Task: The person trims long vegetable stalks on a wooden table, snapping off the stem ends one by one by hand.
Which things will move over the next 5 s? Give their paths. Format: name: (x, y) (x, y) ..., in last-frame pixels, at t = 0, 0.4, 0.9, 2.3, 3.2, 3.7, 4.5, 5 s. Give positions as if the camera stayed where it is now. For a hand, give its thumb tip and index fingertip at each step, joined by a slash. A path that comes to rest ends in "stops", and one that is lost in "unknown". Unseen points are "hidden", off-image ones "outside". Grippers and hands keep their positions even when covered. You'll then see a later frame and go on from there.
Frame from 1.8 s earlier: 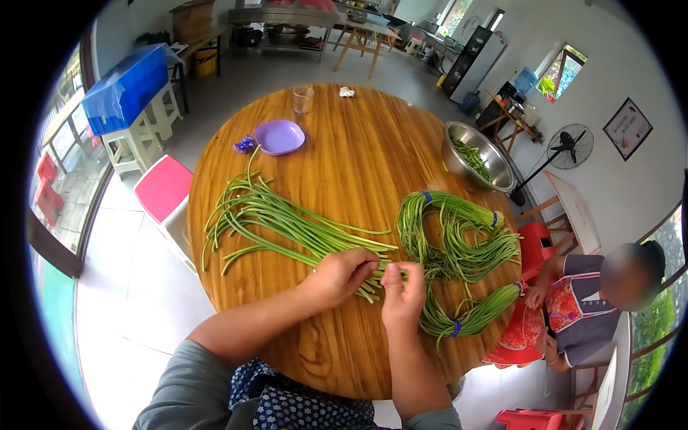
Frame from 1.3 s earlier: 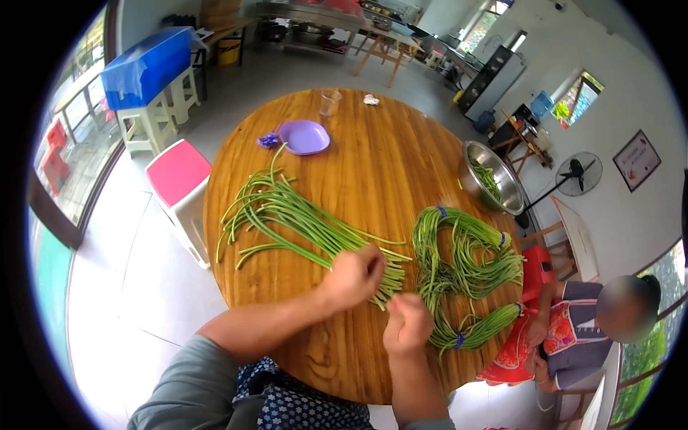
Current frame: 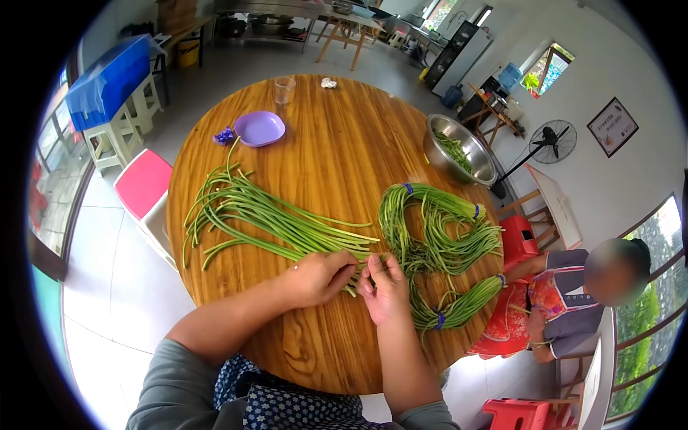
green garlic scape: (363, 257) (350, 244) (363, 263) hidden hidden hidden hidden hidden
handful of snapped scape pieces: (373, 279) (372, 278) (380, 279) (405, 334) hidden hidden hidden hidden
left hand: (350, 274)/(352, 266) (340, 247)/(349, 235) (352, 271)/(352, 267) (348, 265)/(349, 253) (332, 243)/(335, 236) (330, 279)/(333, 271) (346, 275)/(345, 267) (348, 278)/(350, 270)
right hand: (373, 260)/(369, 262) (386, 257)/(377, 259) (388, 253)/(384, 258) (434, 314)/(413, 318) (411, 247)/(408, 235) (376, 264)/(373, 254) (376, 271)/(382, 266) (370, 270)/(367, 271)

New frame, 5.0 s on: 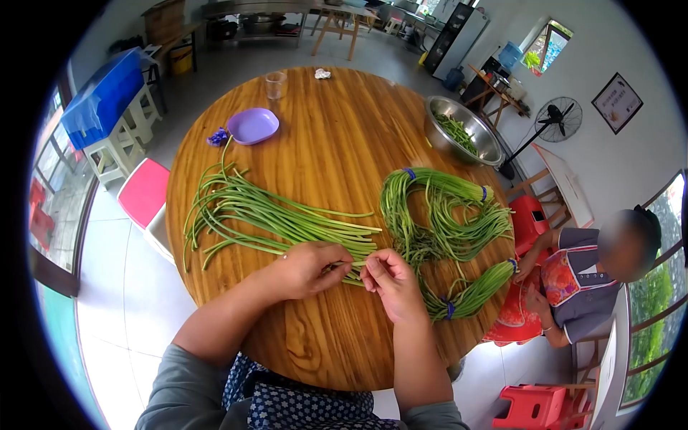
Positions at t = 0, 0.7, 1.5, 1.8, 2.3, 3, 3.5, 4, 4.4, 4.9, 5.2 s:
green garlic scape: (274, 252) (267, 252) (263, 259) (270, 256) (265, 258) (266, 257) (275, 260) (275, 275) (280, 272) (303, 274) (342, 272)
handful of snapped scape pieces: hidden hidden hidden hidden hidden (365, 268) (380, 268) (387, 264) (376, 269) (383, 268) (384, 264)
left hand: (347, 272)/(348, 264) (351, 268)/(351, 265) (347, 274)/(356, 252) (345, 272)/(349, 263) (345, 268)/(346, 260) (342, 264)/(348, 229) (346, 270)/(349, 261) (358, 274)/(363, 271) (348, 271)/(355, 248) (349, 273)/(349, 265) (361, 285)/(366, 281)
right hand: (369, 263)/(367, 263) (372, 258)/(367, 263) (363, 257)/(362, 261) (379, 252)/(375, 258) (362, 261)/(367, 261) (377, 253)/(370, 253) (381, 250)/(377, 255) (401, 245)/(391, 250) (366, 255)/(366, 261) (362, 260)/(367, 261) (397, 247)/(390, 249)

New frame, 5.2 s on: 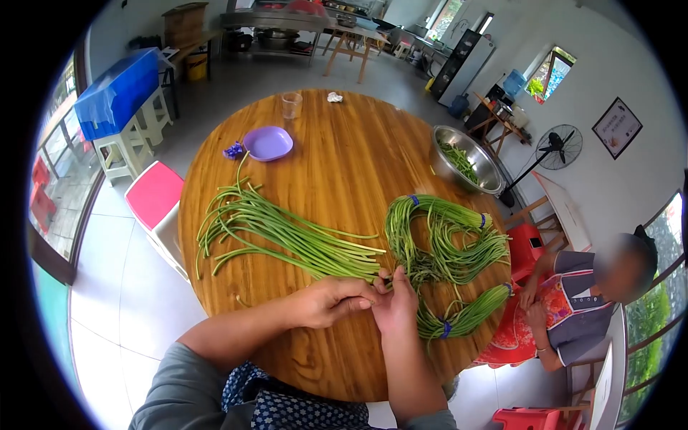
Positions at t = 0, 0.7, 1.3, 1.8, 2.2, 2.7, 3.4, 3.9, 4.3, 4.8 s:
green garlic scape: (349, 287) (293, 277) (320, 270) (301, 278) (318, 269) (369, 288) (367, 281) (373, 285) (357, 286) (369, 294)
handful of snapped scape pieces: (388, 283) (385, 288) (382, 285) (378, 288) (380, 294) (382, 291) (384, 288) (394, 292) (380, 299) (377, 300)
left hand: (368, 300)/(371, 296) (355, 293)/(356, 286) (365, 300)/(370, 298) (360, 295)/(368, 259) (355, 294)/(356, 288) (365, 297)/(365, 291) (359, 291)/(358, 283) (361, 294)/(362, 286) (357, 283)/(352, 279) (360, 300)/(363, 297)
right hand: (400, 268)/(394, 269) (390, 267)/(385, 275) (398, 270)/(390, 273) (364, 277)/(363, 280) (383, 271)/(378, 277) (394, 273)/(386, 281) (375, 277)/(370, 277) (402, 272)/(398, 276) (362, 284)/(371, 284) (384, 274)/(377, 278)

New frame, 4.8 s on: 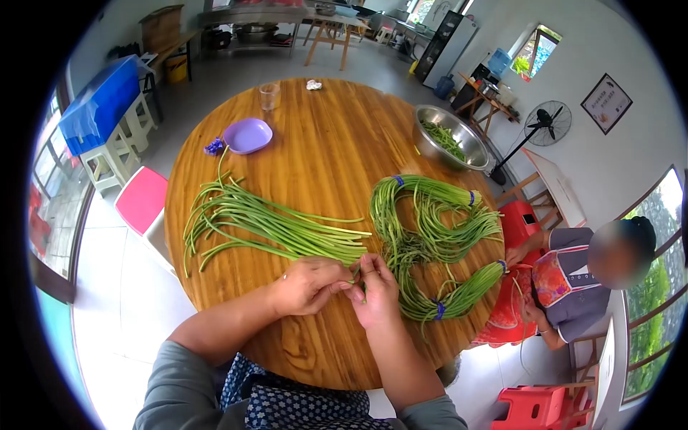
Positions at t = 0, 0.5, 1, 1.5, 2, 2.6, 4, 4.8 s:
handful of snapped scape pieces: (363, 284) (375, 275) (368, 274) (375, 272) (365, 275) (377, 268) (379, 268) (363, 276)
left hand: (344, 286)/(347, 282) (343, 276)/(350, 267) (335, 262)/(343, 253) (341, 271)/(343, 263) (322, 238)/(326, 236) (339, 271)/(342, 258) (349, 281)/(349, 280) (340, 270)/(340, 268)
right hand: (369, 257)/(362, 262) (388, 252)/(380, 256) (374, 252)/(370, 253) (372, 253)/(369, 257) (351, 264)/(351, 266) (370, 255)/(370, 258) (363, 261)/(363, 261) (355, 260)/(348, 268)

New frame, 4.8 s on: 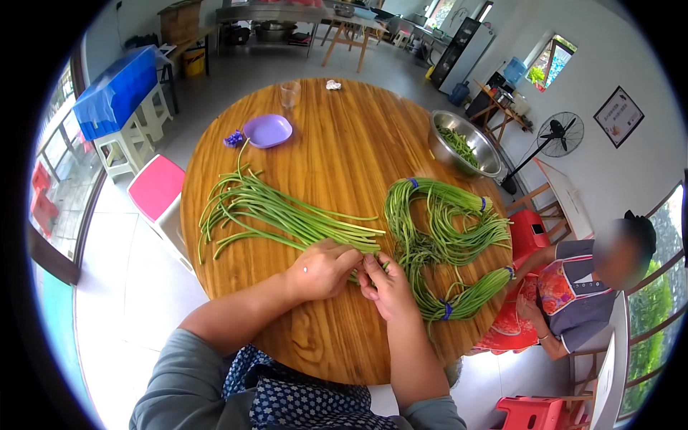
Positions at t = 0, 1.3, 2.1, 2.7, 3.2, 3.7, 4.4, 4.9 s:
handful of snapped scape pieces: (376, 271) (377, 264) (375, 269) (381, 266) (428, 267) (485, 207) hidden hidden
left hand: (355, 263)/(355, 262) (353, 257)/(351, 254) (351, 262)/(352, 259) (349, 252)/(351, 241) (351, 266)/(351, 229) (350, 265)/(354, 238) (342, 244)/(346, 234) (327, 269)/(331, 262)
right hand: (370, 255)/(362, 262) (367, 258)/(371, 260) (365, 260)/(371, 258) (380, 250)/(377, 251) (449, 244)/(440, 248) (502, 197)/(490, 194) (470, 181)/(460, 174) (376, 246)/(372, 238)

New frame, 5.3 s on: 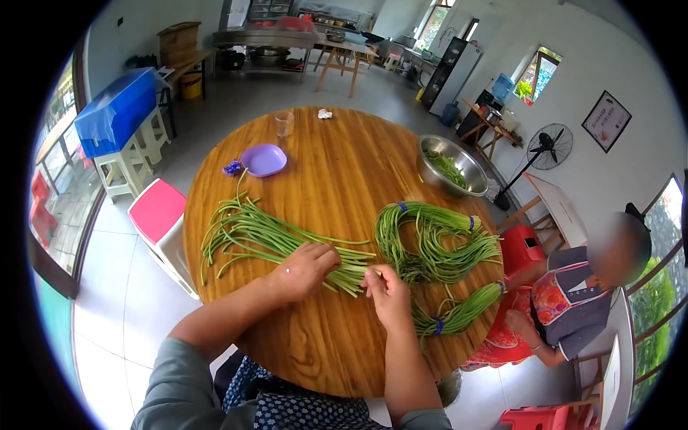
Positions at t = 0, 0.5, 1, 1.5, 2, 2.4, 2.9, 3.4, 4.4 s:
left hand: (331, 272)/(335, 265) (336, 277)/(340, 271) (337, 279)/(338, 271) (337, 281)/(340, 275) (336, 289)/(337, 283) (339, 285)/(339, 283) (335, 272)/(340, 267) (339, 283)/(339, 274) (340, 287)/(343, 286)
right hand: (367, 274)/(364, 273) (363, 274)/(361, 276) (357, 277)/(355, 271) (353, 280)/(354, 273) (351, 282)/(352, 279) (360, 277)/(356, 287) (374, 268)/(370, 264) (358, 271)/(356, 275) (367, 267)/(366, 272)

